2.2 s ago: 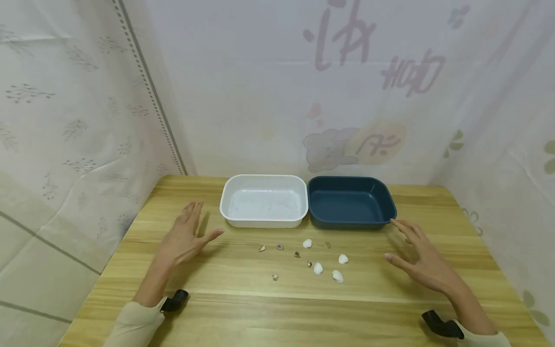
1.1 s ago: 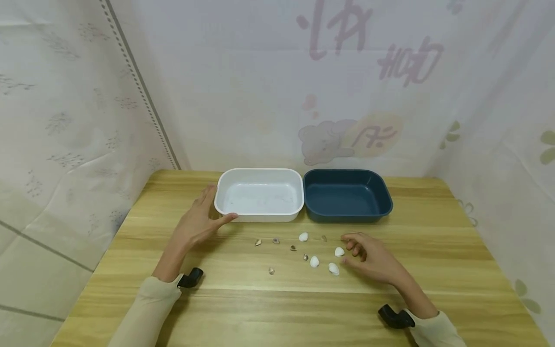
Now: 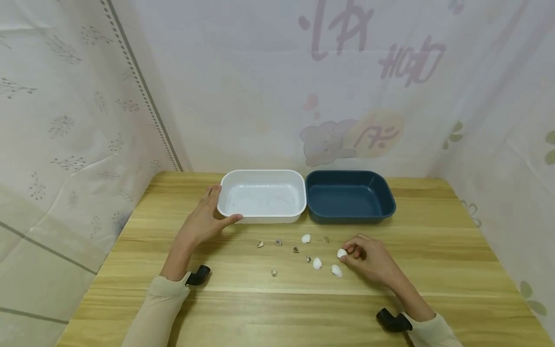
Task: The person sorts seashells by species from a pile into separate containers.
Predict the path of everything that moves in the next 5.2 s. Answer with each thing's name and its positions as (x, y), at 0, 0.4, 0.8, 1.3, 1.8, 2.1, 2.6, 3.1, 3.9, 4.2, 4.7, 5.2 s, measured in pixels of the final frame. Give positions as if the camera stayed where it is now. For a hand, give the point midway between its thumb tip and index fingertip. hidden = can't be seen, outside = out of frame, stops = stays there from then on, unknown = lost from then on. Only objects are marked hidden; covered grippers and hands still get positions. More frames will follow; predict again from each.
white clam shell: (342, 254) (336, 243) (324, 226) (309, 207) (295, 192) (288, 188) (280, 205) stops
right hand: (335, 257) (331, 248) (318, 230) (303, 211) (289, 195) (282, 190) (276, 187) (277, 189) (287, 210) (289, 224) (296, 239) (297, 243)

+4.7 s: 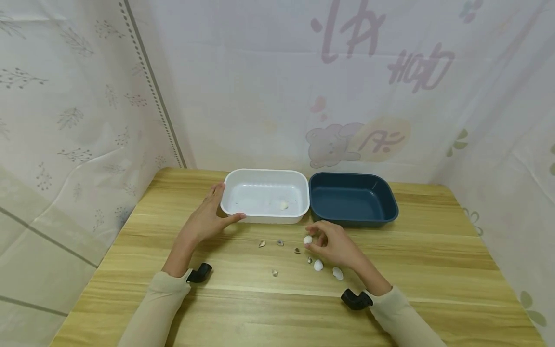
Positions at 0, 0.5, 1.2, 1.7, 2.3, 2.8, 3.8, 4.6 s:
white clam shell: (308, 240) (308, 241) (306, 241) (303, 229) (297, 212) (288, 200) (273, 191) (263, 214)
right hand: (299, 240) (300, 244) (298, 244) (296, 232) (290, 216) (280, 203) (264, 193) (273, 192)

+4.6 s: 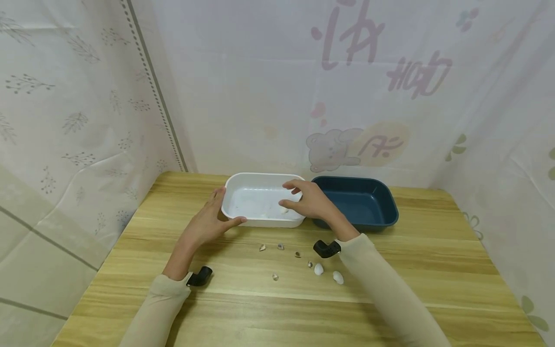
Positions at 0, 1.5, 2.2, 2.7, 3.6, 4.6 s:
white clam shell: (338, 278) (338, 278) (339, 277) (338, 275) (329, 250) (305, 212)
right hand: (274, 195) (318, 249) (329, 281) (329, 280) (321, 254) (296, 216)

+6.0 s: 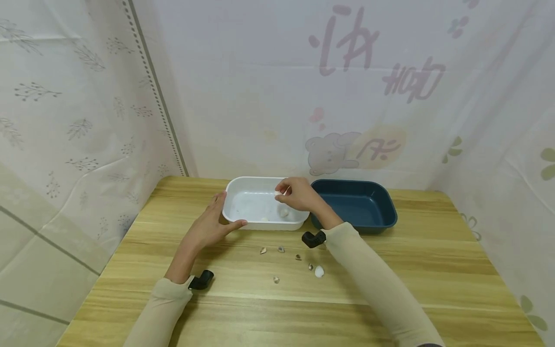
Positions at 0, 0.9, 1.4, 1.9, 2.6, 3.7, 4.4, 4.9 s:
white clam shell: (278, 194) (280, 202) (281, 206) stops
white clam shell: (319, 272) (319, 272) (319, 272) (319, 272) (319, 272) (321, 272) (314, 256) (305, 239)
right hand: (268, 196) (271, 195) (282, 198) (290, 211) (303, 245) (313, 274) (307, 259) (297, 242)

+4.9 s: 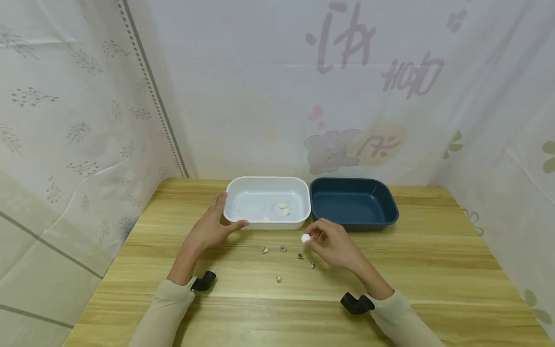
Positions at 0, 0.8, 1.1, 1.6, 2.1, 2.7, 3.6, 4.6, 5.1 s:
white clam shell: (306, 238) (288, 211) (283, 203) (275, 195) (269, 192) (270, 208) stops
right hand: (299, 241) (281, 213) (275, 205) (267, 196) (261, 194) (265, 195) (281, 213) (313, 243) (324, 249)

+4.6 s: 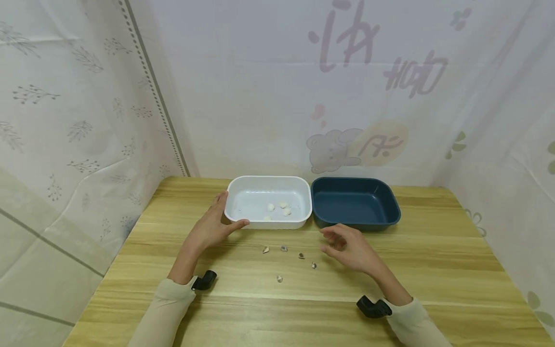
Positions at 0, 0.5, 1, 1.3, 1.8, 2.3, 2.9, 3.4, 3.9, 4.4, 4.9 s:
small tan spiral shell: (332, 247) (332, 247) (333, 246) (332, 246) (332, 247) (332, 248) (334, 238) (335, 219) (334, 201) (326, 212) (326, 212)
right hand: (315, 242) (326, 249) (326, 250) (326, 249) (326, 249) (326, 251) (328, 243) (329, 223) (328, 205) (325, 196) (323, 206)

